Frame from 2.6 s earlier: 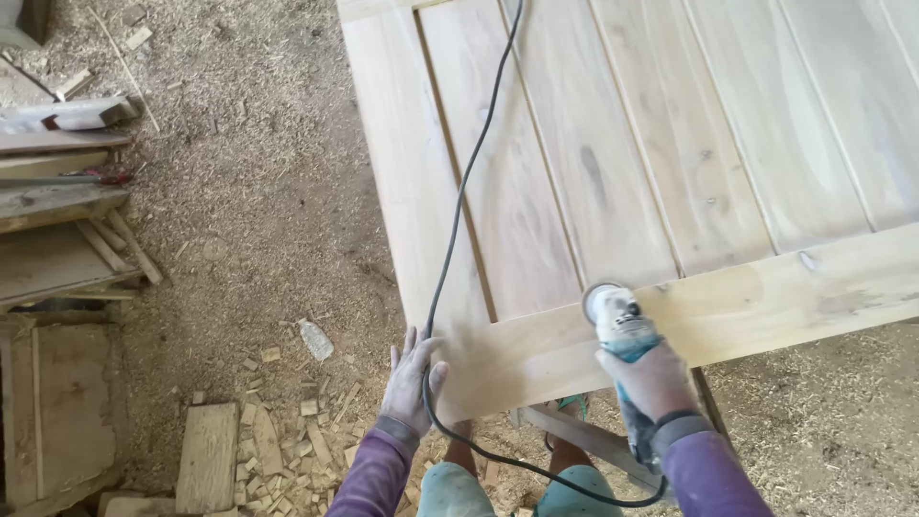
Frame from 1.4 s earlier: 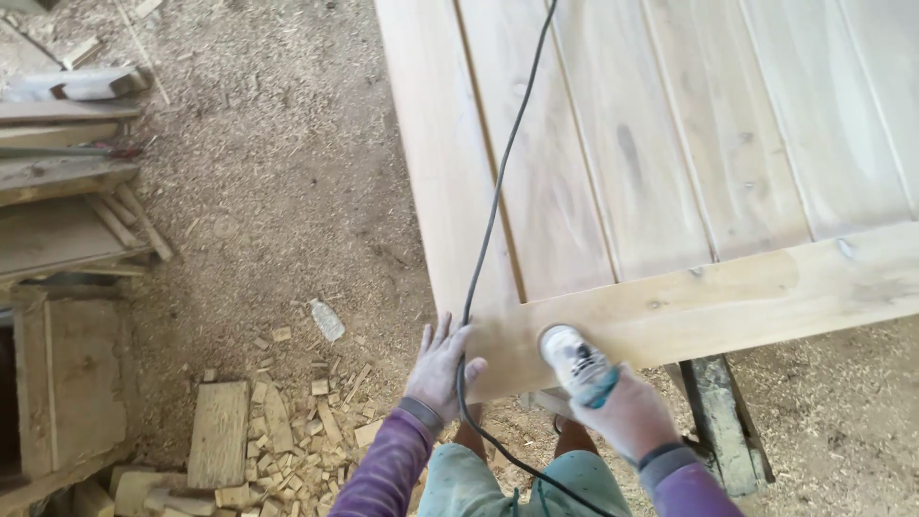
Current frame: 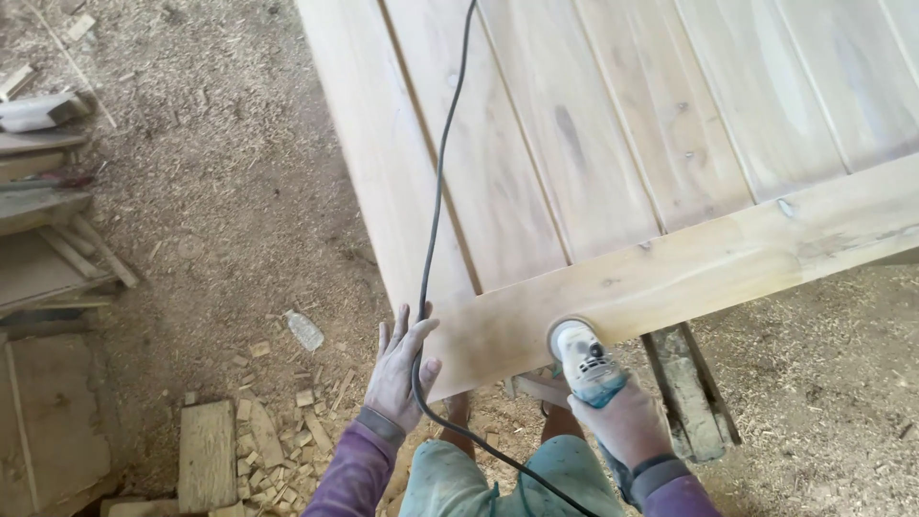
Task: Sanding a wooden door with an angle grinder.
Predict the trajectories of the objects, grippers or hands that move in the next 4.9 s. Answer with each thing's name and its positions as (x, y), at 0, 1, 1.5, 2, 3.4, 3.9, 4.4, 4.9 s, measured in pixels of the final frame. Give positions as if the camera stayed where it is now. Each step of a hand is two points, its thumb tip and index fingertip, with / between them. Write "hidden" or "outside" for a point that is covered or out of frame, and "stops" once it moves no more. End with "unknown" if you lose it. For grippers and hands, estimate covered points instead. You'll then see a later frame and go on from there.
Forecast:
teal and silver angle grinder: (597, 379) (564, 353) (639, 334) (436, 390) (499, 359) (445, 404) (643, 372) (720, 318)
black power cord: (429, 258) (416, 259) (432, 254) (384, 250) (395, 246) (388, 244) (465, 250) (455, 240)
left hand: (443, 359)/(436, 319) (423, 350)/(418, 316) (438, 342)/(433, 317) (381, 337)/(383, 307) (396, 333)/(398, 303) (388, 336)/(386, 306) (481, 353)/(468, 320) (467, 339)/(454, 310)
right hand: (572, 400)/(605, 384) (544, 378)/(573, 360) (607, 351)/(634, 348) (446, 418)/(468, 385) (481, 383)/(518, 365) (450, 428)/(474, 398) (618, 394)/(641, 376) (688, 327)/(700, 329)

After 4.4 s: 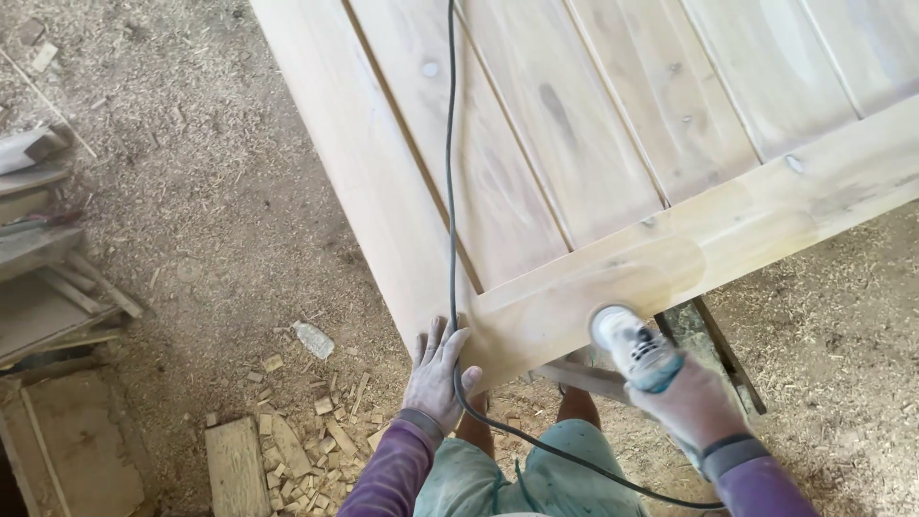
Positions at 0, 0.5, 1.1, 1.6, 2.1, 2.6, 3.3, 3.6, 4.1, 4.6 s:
teal and silver angle grinder: (652, 365) (728, 300) (434, 370) (651, 290) (820, 206) (879, 166) (737, 242) (638, 279) (644, 336) (820, 242)
black power cord: (452, 258) (441, 249) (377, 237) (479, 230) (559, 212) (544, 207) (540, 235) (484, 262) (482, 241) (583, 210)
left hand: (480, 365)/(464, 330) (463, 353)/(449, 321) (374, 359)/(374, 319) (519, 364)/(500, 331) (625, 314)/(585, 282) (632, 318)/(587, 287) (603, 329)/(568, 300) (516, 359)/(501, 323) (528, 343)/(503, 320) (646, 286)/(607, 258)
right hand: (628, 391)/(651, 369) (695, 314)/(708, 313) (446, 402)/(463, 370) (632, 319)/(660, 299) (791, 229)/(803, 213) (851, 177)/(870, 180) (713, 266)/(726, 252) (625, 304)/(646, 283) (648, 356)/(647, 337) (801, 270)/(811, 252)

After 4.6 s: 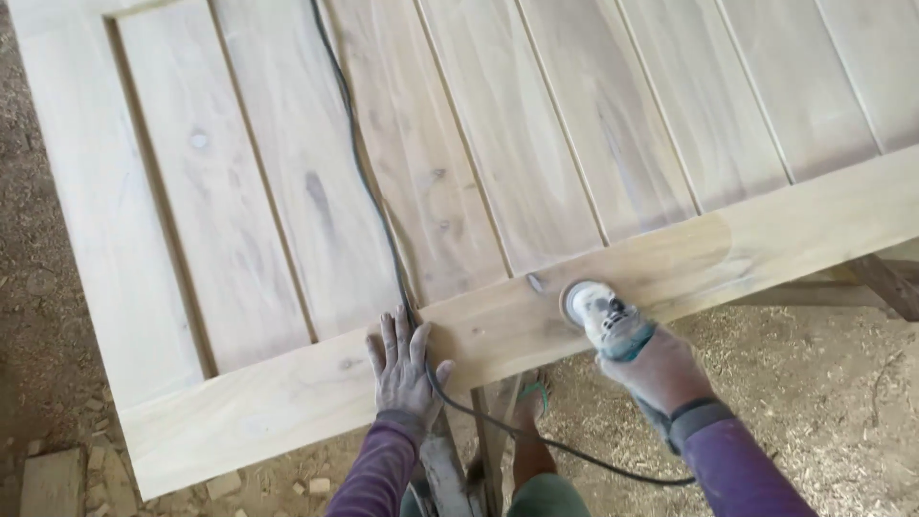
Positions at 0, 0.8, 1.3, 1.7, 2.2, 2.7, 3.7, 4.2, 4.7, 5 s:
teal and silver angle grinder: (625, 337) (590, 290) (402, 374) (558, 355) (747, 313) (753, 302) (446, 379) (397, 370) (695, 298) (807, 264)
black power cord: (398, 273) (371, 273) (252, 281) (334, 270) (442, 236) (453, 237) (259, 285) (257, 287) (469, 220) (540, 178)
left hand: (451, 363)/(421, 326) (398, 350)/(392, 317) (252, 377)/(270, 331) (372, 357)/(361, 328) (495, 313)/(467, 284) (496, 311)/(472, 281) (270, 364)/(277, 319) (279, 373)/(273, 337) (529, 316)/(501, 274) (605, 263)/(574, 238)
right hand: (599, 367)/(620, 346) (566, 314)/(582, 301) (403, 402)/(425, 380) (538, 381)/(555, 362) (715, 325)/(730, 319) (718, 306)/(738, 304) (426, 406)/(456, 384) (388, 391)/(415, 372) (664, 314)/(674, 300) (777, 276)/(794, 274)

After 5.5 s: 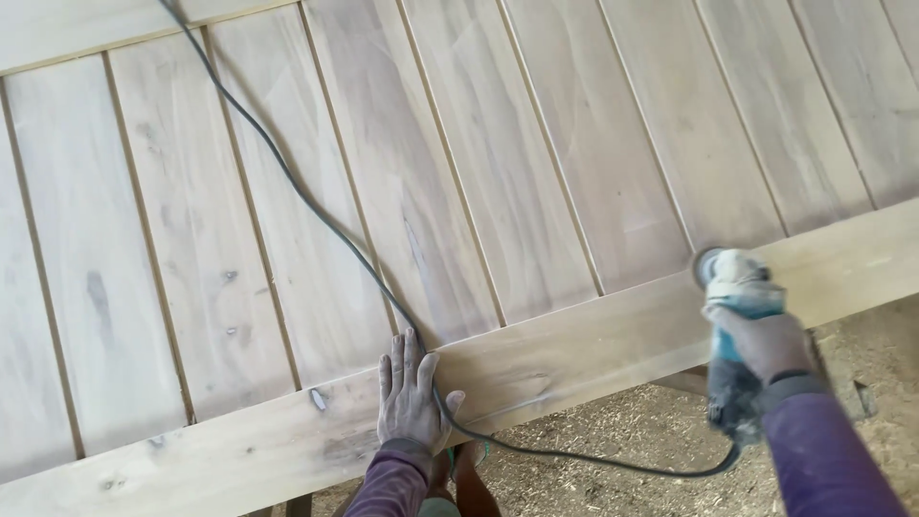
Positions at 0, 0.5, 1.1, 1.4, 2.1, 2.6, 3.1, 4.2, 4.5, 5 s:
teal and silver angle grinder: (744, 309) (642, 371) (386, 415) (383, 441) (685, 361) (541, 380) (327, 449) (613, 397) (725, 382) (586, 367)
black power cord: (391, 294) (399, 299) (199, 373) (218, 360) (364, 323) (320, 355) (169, 411) (369, 342) (380, 339) (329, 351)
left hand: (463, 387)/(431, 353) (465, 401)/(436, 369) (250, 471)/(243, 441) (281, 461)/(267, 433) (442, 421)/(409, 388) (374, 432)/(357, 403) (212, 473)/(206, 443) (420, 422)/(395, 387) (429, 423)/(403, 385) (371, 436)/(360, 397)
right hand: (711, 315)/(751, 323) (610, 388)/(631, 383) (374, 448)/(396, 422) (385, 476)/(407, 441) (654, 379)/(679, 372) (512, 406)/(536, 383) (323, 485)/(359, 435) (586, 425)/(617, 406) (691, 383)/(727, 390) (556, 391)/(575, 383)

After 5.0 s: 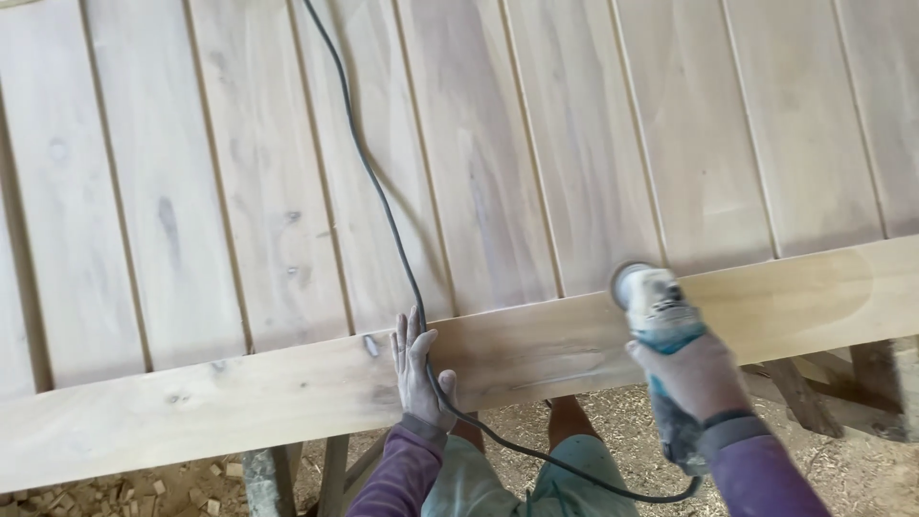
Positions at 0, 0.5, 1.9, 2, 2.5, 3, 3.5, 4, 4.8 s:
teal and silver angle grinder: (668, 332) (408, 382) (825, 358) (788, 368) (678, 394) (573, 393) (545, 386) (723, 356) (721, 341)
black power cord: (411, 280) (262, 290) (533, 255) (533, 251) (452, 247) (400, 231) (404, 234) (512, 222) (515, 220)
left hand: (448, 367)/(434, 330) (286, 388)/(281, 353) (600, 340)/(582, 307) (600, 341)/(583, 309) (502, 378)/(495, 345) (431, 377)/(427, 343) (442, 370)/(429, 339) (578, 335)/(557, 303) (571, 332)/(547, 302)
right hand: (632, 352)/(651, 348) (417, 411)/(442, 383) (792, 357)/(817, 355) (761, 373)/(776, 367) (651, 408)/(681, 400) (560, 417)/(588, 397) (551, 424)/(563, 399) (706, 384)/(732, 364) (702, 360)/(716, 346)

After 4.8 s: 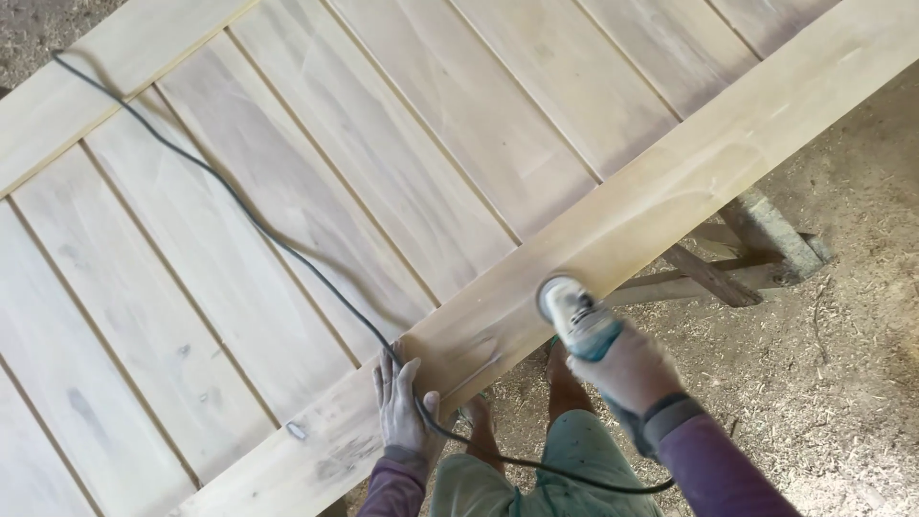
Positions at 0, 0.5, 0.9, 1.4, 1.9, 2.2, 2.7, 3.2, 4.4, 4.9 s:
teal and silver angle grinder: (590, 332) (505, 384) (357, 452) (452, 403) (606, 335) (687, 275) (617, 283) (448, 365) (893, 106) (780, 177)
black power cord: (345, 302) (266, 322) (199, 348) (256, 339) (365, 291) (363, 284) (338, 253) (276, 243) (510, 223) (514, 212)
left hand: (434, 387)/(415, 359) (351, 431)/(337, 402) (264, 460)/(256, 428) (344, 433)/(331, 409) (458, 359)/(431, 333) (460, 339)/(432, 310) (459, 398)/(460, 354) (384, 414)/(384, 408) (645, 299)/(605, 301) (641, 295)/(602, 292)
right hand: (575, 360)/(591, 336) (495, 421)/(529, 389) (373, 476)/(392, 441) (457, 435)/(464, 402) (591, 371)/(611, 338) (660, 303)/(677, 286) (593, 308)/(608, 287) (460, 392)/(485, 356) (857, 124)/(885, 125) (755, 201)/(773, 194)

